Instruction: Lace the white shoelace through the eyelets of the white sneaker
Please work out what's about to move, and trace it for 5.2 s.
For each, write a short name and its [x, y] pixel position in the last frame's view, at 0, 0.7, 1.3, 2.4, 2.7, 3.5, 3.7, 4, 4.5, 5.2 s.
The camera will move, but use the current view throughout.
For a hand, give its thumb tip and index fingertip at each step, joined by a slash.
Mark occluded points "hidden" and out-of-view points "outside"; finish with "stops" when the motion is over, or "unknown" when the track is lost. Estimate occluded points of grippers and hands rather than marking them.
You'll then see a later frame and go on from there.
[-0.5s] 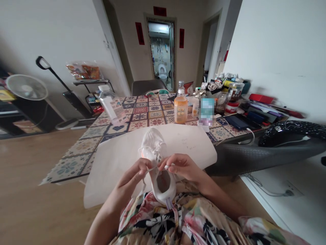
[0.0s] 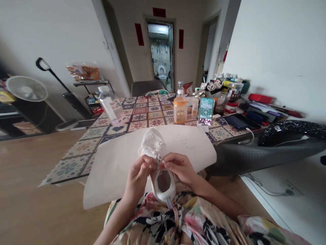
white shoelace: [158, 162] [158, 163] [158, 164] [159, 162] [158, 163] [159, 163] [159, 165] [159, 163] [160, 168] [160, 169]
left hand: [148, 160]/[150, 170] [154, 166]/[154, 171] [158, 170]/[155, 173] [159, 170]/[161, 170] [157, 168]/[158, 163] [158, 168]/[158, 167] [158, 169]/[160, 169] [159, 168]/[159, 168] [157, 163]/[156, 164] [157, 173]/[156, 168]
right hand: [164, 166]/[163, 165] [160, 164]/[163, 162] [161, 166]/[162, 165] [160, 169]/[159, 168] [162, 167]/[159, 168] [161, 169]/[158, 168] [161, 173]/[157, 169] [160, 171]/[158, 170] [164, 181]/[167, 184] [164, 174]/[167, 175]

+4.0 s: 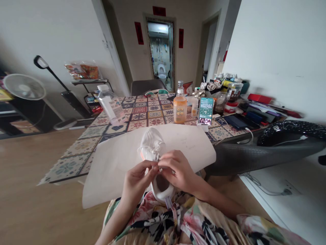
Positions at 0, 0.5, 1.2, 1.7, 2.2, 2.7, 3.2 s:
white shoelace: [158, 163] [159, 167] [159, 168] [162, 171] [159, 171] [162, 166] [159, 175]
left hand: [158, 168]/[158, 168] [156, 162]/[155, 163] [156, 172]/[155, 167] [159, 175]/[164, 174] [151, 181]/[151, 190] [111, 201]/[110, 208] [164, 190]/[163, 185]
right hand: [159, 170]/[157, 169] [163, 180]/[166, 183] [163, 173]/[167, 174] [169, 169]/[167, 170] [166, 178]/[167, 179] [203, 151]/[199, 155] [169, 185]/[162, 185]

